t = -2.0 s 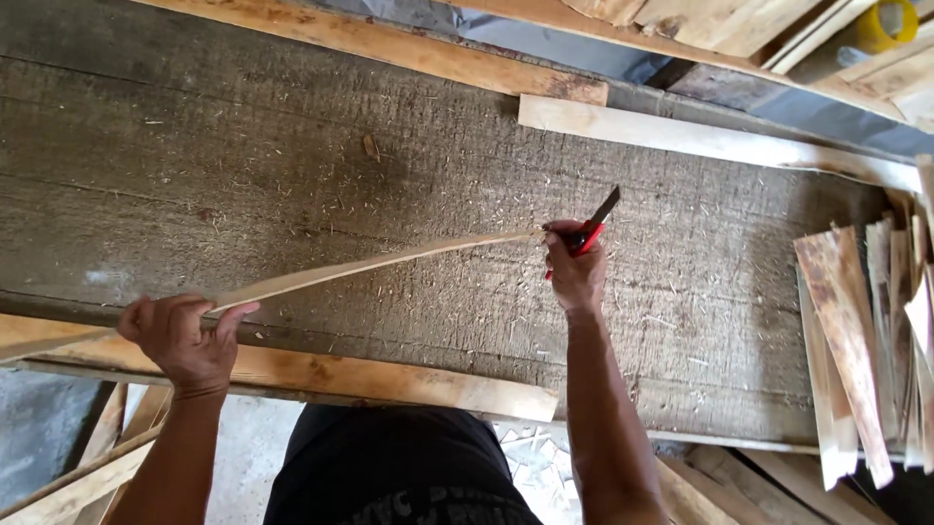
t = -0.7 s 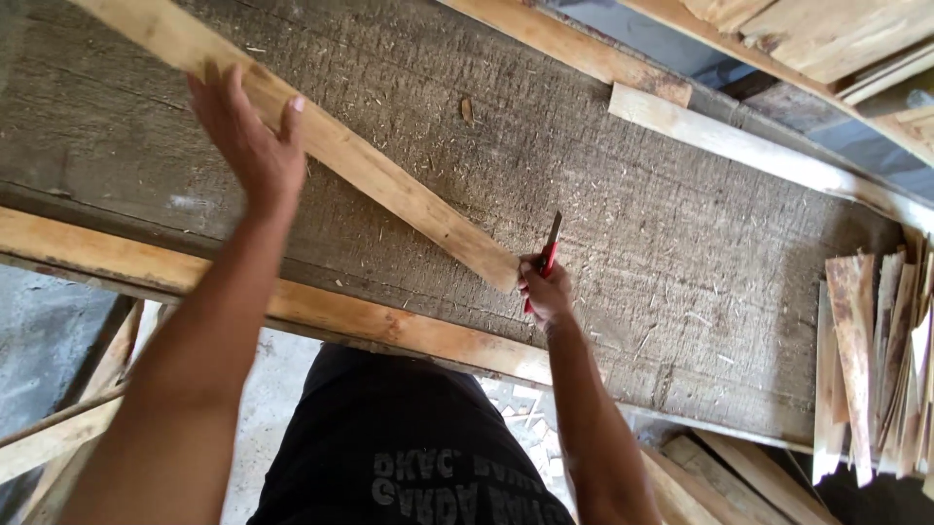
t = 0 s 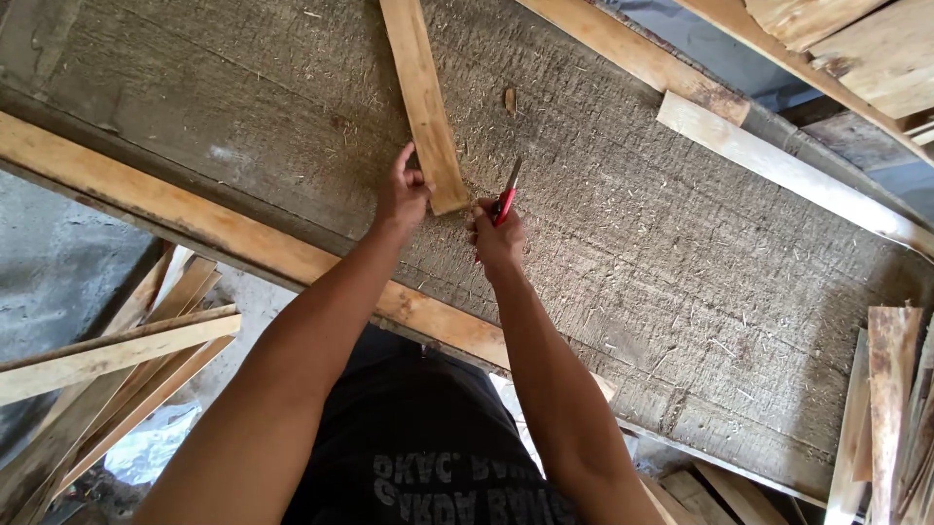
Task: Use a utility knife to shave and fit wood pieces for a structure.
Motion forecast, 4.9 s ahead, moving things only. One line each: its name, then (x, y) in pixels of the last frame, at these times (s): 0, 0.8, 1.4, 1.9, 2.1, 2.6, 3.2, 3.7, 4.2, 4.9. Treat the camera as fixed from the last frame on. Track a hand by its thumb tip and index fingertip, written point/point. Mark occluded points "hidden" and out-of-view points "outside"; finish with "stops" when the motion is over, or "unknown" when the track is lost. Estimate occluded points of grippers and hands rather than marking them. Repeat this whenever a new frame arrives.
long thin wood strip: (409, 44) (408, 43) (413, 53) (414, 42) (410, 38) (412, 42) (406, 23) (395, 11) (381, 13) (303, 30)
red utility knife: (505, 203) (463, 175) (471, 208) (490, 211) (476, 175) (468, 178) (493, 244) (504, 262) (490, 210) (553, 221)
left hand: (433, 189)/(410, 147) (444, 198)/(450, 179) (437, 194)/(448, 173) (450, 206)/(450, 174) (449, 204)/(450, 174) (450, 204)/(450, 175) (439, 187)/(438, 186) (427, 160)/(455, 139) (438, 130)/(454, 139) (393, 98)/(429, 91)
right hand: (475, 209)/(478, 206) (473, 183)/(466, 159) (480, 217)/(474, 194) (495, 219)/(489, 201) (484, 183)/(480, 161) (479, 183)/(469, 165) (499, 268)/(491, 245) (485, 272)/(498, 273) (459, 209)/(475, 209) (524, 218)/(531, 217)

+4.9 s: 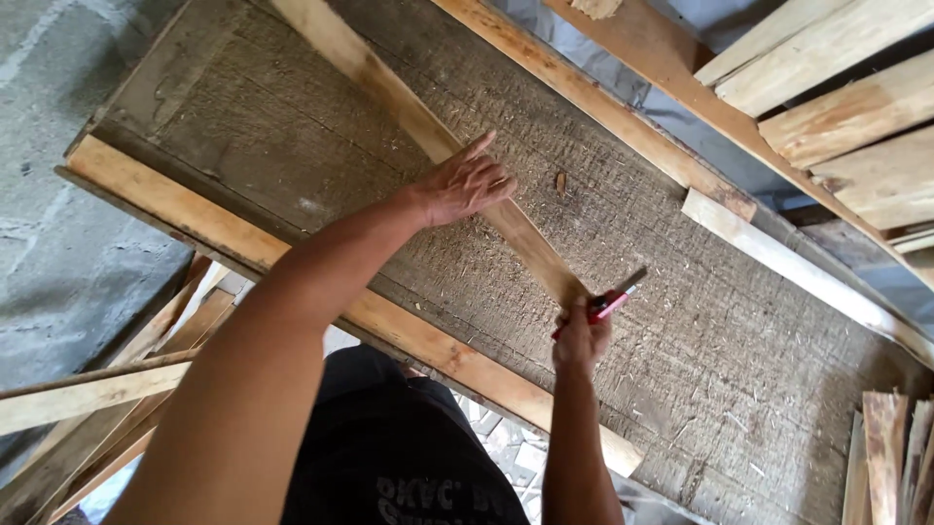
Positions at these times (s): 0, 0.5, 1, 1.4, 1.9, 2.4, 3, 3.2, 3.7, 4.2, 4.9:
long thin wood strip: (409, 114) (289, 245) (242, 166) (241, 147) (250, 123) (264, 90) (275, 80) (272, 75) (257, 91) (250, 100) (250, 108)
red utility knife: (607, 303) (579, 234) (503, 181) (509, 217) (509, 217) hidden hidden hidden hidden hidden hidden
left hand: (476, 179)/(509, 177) (356, 256)/(357, 209) (250, 194)/(216, 159) (243, 188)/(209, 150) (242, 167)/(210, 138) (256, 135)/(226, 109) (272, 119)/(238, 90) (271, 115)/(236, 84) (244, 155)/(208, 129) (209, 189)/(181, 164) (208, 204)/(183, 189)
right hand: (580, 297)/(585, 297) (567, 234)/(569, 236) (497, 189)/(512, 178) (462, 153)/(486, 140) (367, 27)/outside (354, 25)/outside (374, 25)/outside (371, 33)/outside (359, 24)/outside (364, 25)/outside (368, 25)/outside

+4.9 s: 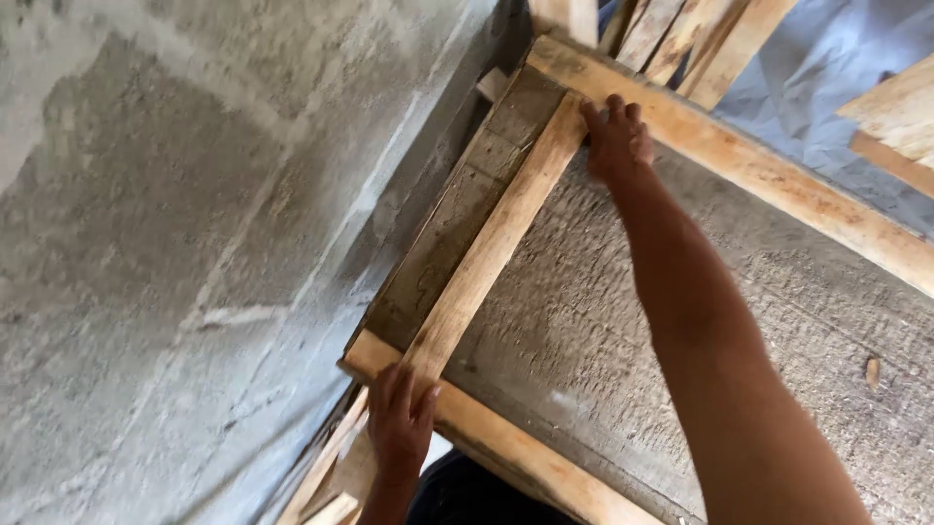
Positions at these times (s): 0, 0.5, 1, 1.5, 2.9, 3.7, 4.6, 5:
long thin wood strip: (477, 271) (467, 279) (471, 272) (481, 262) (482, 255) (473, 253) (474, 268) (470, 275)
red utility knife: hidden hidden hidden hidden hidden hidden (725, 364) (719, 336)
left hand: (435, 388)/(411, 368) (430, 388)/(409, 368) (429, 385)/(410, 365) (428, 387)/(412, 367) (425, 383)/(410, 360) (421, 379)/(405, 354) (421, 376)/(413, 352) (413, 380)/(411, 361)
right hand: (604, 158)/(584, 107) (597, 148)/(574, 91) (612, 155)/(587, 77) (588, 156)/(590, 113) (562, 135)/(578, 88) (553, 119)/(583, 57) (714, 385)/(751, 362) (703, 349)/(722, 342)

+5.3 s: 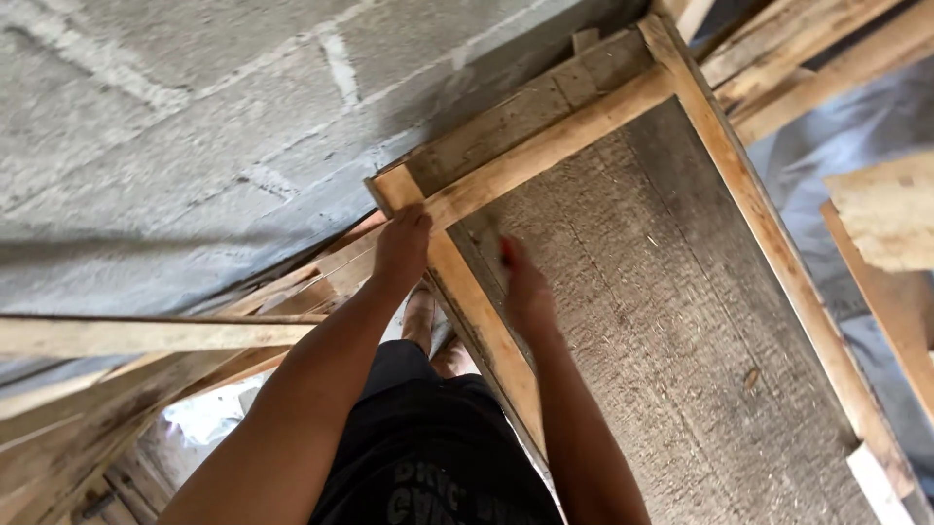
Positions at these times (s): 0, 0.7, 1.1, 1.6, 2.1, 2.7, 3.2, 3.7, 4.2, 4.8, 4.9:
long thin wood strip: (518, 165) (497, 164) (496, 157) (491, 149) (489, 151) (492, 155) (488, 163) (485, 164) stops
red utility knife: (506, 252) (431, 229) (428, 226) (428, 221) (434, 230) (448, 248) (454, 252) (426, 227) stops
left hand: (422, 235)/(426, 221) (410, 241)/(415, 222) (412, 239)/(413, 218) (410, 236)/(408, 213) (411, 235)/(409, 214) (410, 231)/(410, 214) (412, 236)/(412, 218) stops
right hand: (514, 272)/(506, 238) (443, 245)/(435, 211) (447, 246)/(428, 210) (442, 237)/(422, 202) (456, 258)/(434, 216) (460, 263)/(443, 232) (477, 278)/(454, 241) (444, 246)/(423, 209) stops

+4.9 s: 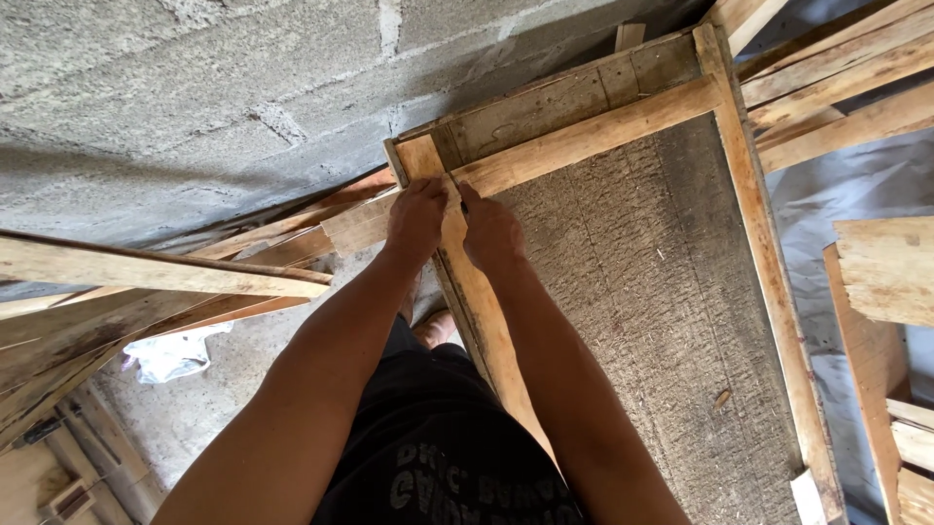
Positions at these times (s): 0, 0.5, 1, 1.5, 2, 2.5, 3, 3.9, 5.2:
red utility knife: (463, 203) (464, 207) (472, 222) (475, 231) (472, 224) (463, 206) (460, 200) (479, 236) (459, 201)
right hand: (473, 226)/(464, 180) (478, 224)/(466, 185) (485, 253)/(474, 208) (491, 261)/(475, 221) (484, 251)/(474, 216) (475, 227)/(469, 189) (477, 226)/(468, 181) (492, 264)/(478, 226) (471, 223)/(464, 190)

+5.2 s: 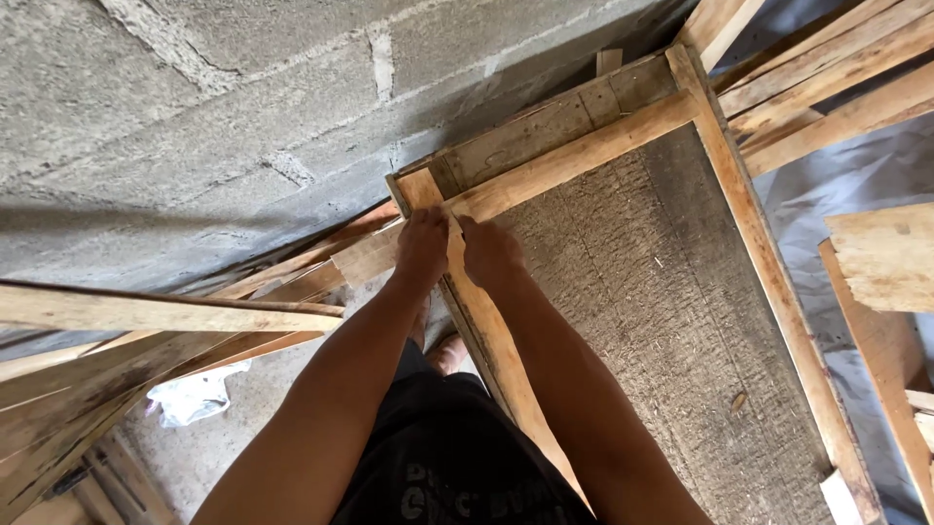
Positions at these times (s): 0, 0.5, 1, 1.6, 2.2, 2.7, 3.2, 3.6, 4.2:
long thin wood strip: (528, 178) (527, 179) (529, 177) (531, 179) (538, 177) (552, 186) (577, 214) (659, 278) (650, 257)
red utility knife: (461, 230) (481, 266) (465, 227) (460, 221) (488, 260) (591, 332) (606, 395) stops
left hand: (439, 245)/(444, 226) (435, 244)/(441, 227) (443, 240)/(448, 224) (441, 242)/(447, 224) (441, 245)/(448, 223) (465, 242)/(461, 218) (479, 286)/(469, 238) (526, 342)/(509, 297) (514, 338)/(502, 299)
right hand: (474, 249)/(464, 218) (493, 291)/(477, 252) (477, 253)/(467, 211) (474, 242)/(465, 208) (493, 284)/(485, 261) (590, 380)/(589, 335) (572, 346)/(598, 328) (610, 276)/(608, 272) (615, 256)/(613, 253)

